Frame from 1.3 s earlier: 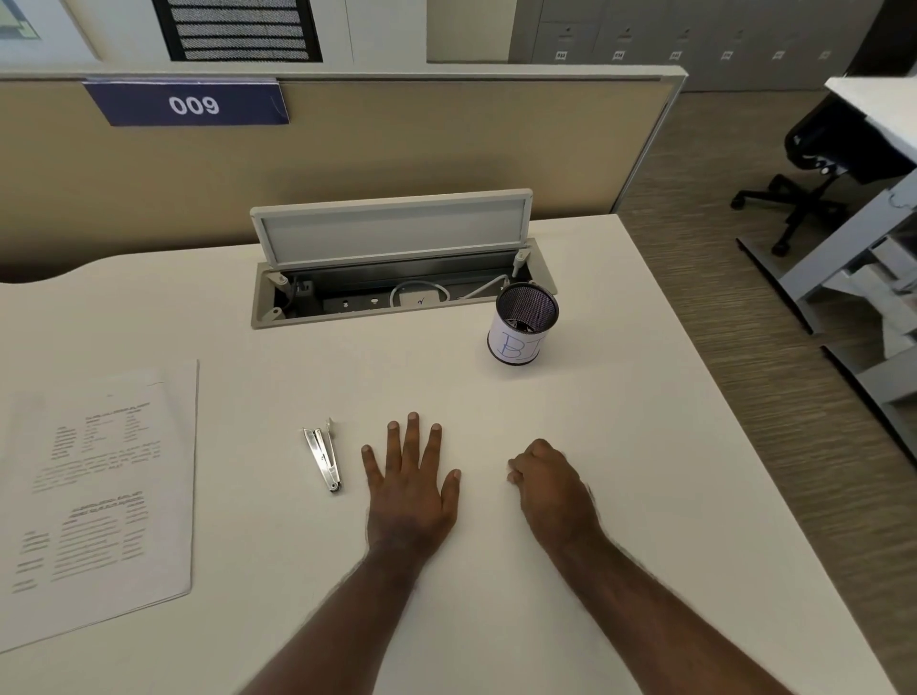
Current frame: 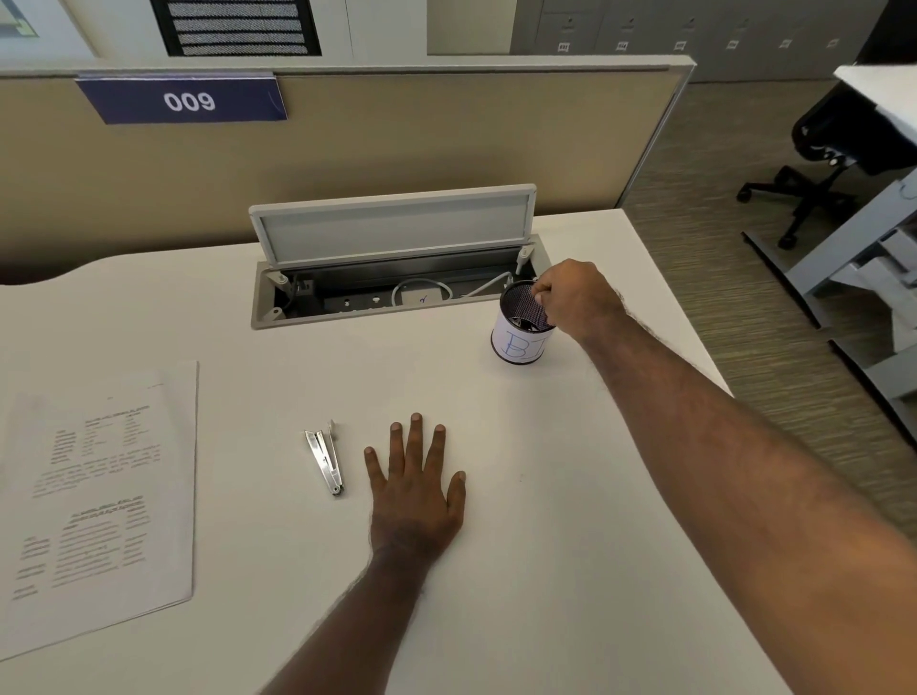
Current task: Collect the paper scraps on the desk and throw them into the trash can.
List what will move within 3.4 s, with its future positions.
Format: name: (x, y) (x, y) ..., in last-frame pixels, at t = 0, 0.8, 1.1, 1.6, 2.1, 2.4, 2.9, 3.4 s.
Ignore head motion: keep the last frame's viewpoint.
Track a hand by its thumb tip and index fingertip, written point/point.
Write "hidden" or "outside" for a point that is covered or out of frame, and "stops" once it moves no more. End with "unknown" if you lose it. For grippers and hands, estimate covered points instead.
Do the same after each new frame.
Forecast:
tiny paper scrap: hidden hidden hidden (505, 474) (520, 408) (528, 371) (543, 303) (540, 298)
right hand: (538, 298)/(532, 299) (523, 474)/(527, 479) (535, 477)/(528, 480) (523, 477)/(517, 470) (521, 477)/(514, 478) (533, 529)/(523, 509) (553, 296)/(548, 305) (550, 291)/(543, 291)

